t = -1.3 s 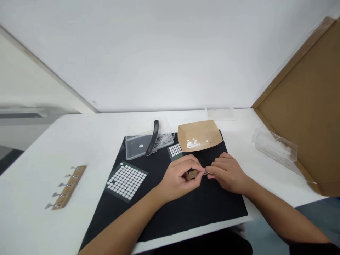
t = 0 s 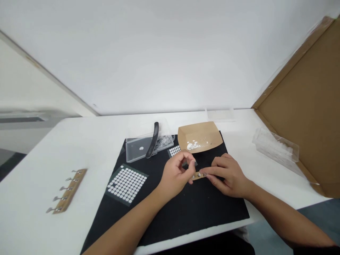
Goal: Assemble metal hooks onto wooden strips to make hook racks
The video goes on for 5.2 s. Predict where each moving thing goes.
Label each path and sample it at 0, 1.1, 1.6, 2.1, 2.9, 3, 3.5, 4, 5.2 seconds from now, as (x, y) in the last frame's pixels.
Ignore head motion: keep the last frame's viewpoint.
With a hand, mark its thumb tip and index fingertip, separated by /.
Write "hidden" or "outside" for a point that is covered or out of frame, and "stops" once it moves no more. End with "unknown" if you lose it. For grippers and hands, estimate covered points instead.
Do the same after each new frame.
left hand: (196, 161)/(193, 164) (202, 179)/(206, 165) (203, 178)/(206, 175) (191, 177)/(193, 178) (190, 176)/(192, 177) (190, 176)/(193, 177) (194, 177)/(193, 181) (194, 177)/(193, 181) (201, 177)/(207, 176)
right hand: (208, 175)/(201, 172) (206, 172)/(203, 170) (205, 177)/(202, 175) (204, 179)/(201, 170) (204, 178)/(201, 173) (203, 179)/(201, 173) (203, 177)/(200, 174) (200, 178)/(199, 173) (208, 175)/(205, 178)

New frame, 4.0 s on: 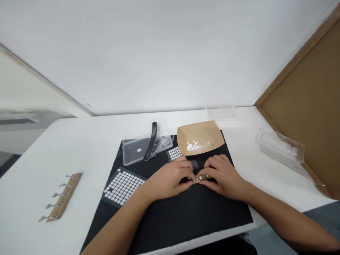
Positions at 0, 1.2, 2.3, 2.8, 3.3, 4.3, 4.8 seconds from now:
left hand: (195, 181)/(194, 184) (202, 181)/(209, 181) (202, 179)/(208, 175) (202, 177)/(206, 176) (202, 177)/(205, 178) (208, 181)/(205, 185) (206, 187)/(207, 184)
right hand: (201, 181)/(200, 176) (210, 179)/(206, 183) (208, 182)/(207, 181) (208, 182)/(207, 181) (208, 183)/(208, 182) (210, 180)/(207, 188) (210, 179)/(207, 186)

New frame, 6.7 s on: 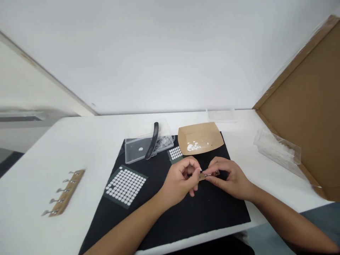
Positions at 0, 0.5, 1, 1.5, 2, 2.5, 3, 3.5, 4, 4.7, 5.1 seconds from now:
small white adhesive dot: hidden hidden (199, 177) hidden hidden hidden hidden hidden hidden (200, 177) (206, 174)
left hand: (203, 169)/(198, 173) (191, 157)/(192, 160) (187, 153)/(193, 152) (202, 183)/(198, 175) (200, 188)/(196, 175) (199, 186)/(196, 175) (197, 186)/(196, 176) stops
right hand: (207, 178)/(203, 175) (207, 175)/(203, 171) (210, 168)/(206, 167) (204, 174)/(200, 173) (204, 175)/(198, 175) (205, 176)/(199, 175) (203, 178)/(199, 177) (201, 179)/(195, 177) (202, 178)/(197, 178) (203, 179)/(200, 176) (203, 177)/(207, 176)

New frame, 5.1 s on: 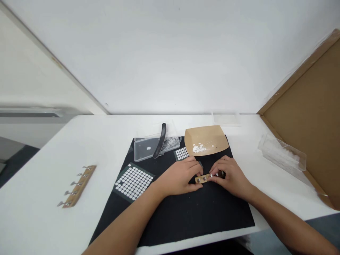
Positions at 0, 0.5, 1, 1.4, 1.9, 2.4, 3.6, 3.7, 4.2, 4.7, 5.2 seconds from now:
small white adhesive dot: (211, 175) (211, 175) (214, 173) (215, 178) (213, 183) (213, 181) (213, 181) (213, 181) hidden hidden hidden
left hand: (201, 185)/(200, 178) (202, 184)/(201, 177) (206, 189)/(202, 176) (209, 183)/(217, 179) (212, 184)/(216, 183) (210, 180)/(212, 179) (209, 180)/(212, 179) (209, 181)/(213, 179) (210, 185)/(214, 185) (209, 178)/(212, 180) (208, 176)/(213, 177)
right hand: (208, 178)/(212, 178) (210, 176)/(212, 177) (212, 173)/(213, 175) (213, 178)/(213, 181) (211, 187)/(212, 189) (213, 184)/(211, 183) (213, 183)/(212, 182) (213, 184)/(211, 181) (213, 184)/(211, 184) (212, 181)/(211, 181) (211, 179)/(212, 180)

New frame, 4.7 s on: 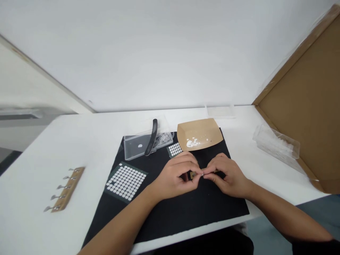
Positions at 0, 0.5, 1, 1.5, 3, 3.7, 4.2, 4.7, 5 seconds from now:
left hand: (201, 173)/(204, 175) (200, 171)/(205, 171) (200, 170)/(205, 170) (201, 169)/(206, 169) (199, 173)/(201, 171) (199, 172)/(201, 171) (199, 172)/(205, 168) stops

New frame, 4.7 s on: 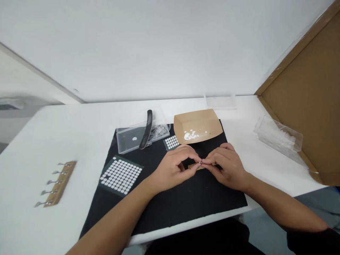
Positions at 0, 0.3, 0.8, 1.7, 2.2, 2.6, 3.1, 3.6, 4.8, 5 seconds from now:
left hand: (199, 165)/(202, 163) (198, 164)/(202, 161) (199, 167)/(202, 167) (199, 168)/(202, 169) (199, 166)/(202, 166) (195, 167)/(201, 168) (196, 169)/(200, 168) (198, 170)/(202, 169) (201, 173)/(202, 169) (200, 171)/(202, 168)
right hand: (204, 163)/(206, 164) (204, 164)/(205, 164) (204, 166)/(205, 167) (204, 167)/(204, 167) (203, 167)/(204, 166) (201, 168)/(202, 168) (202, 171)/(203, 170) stops

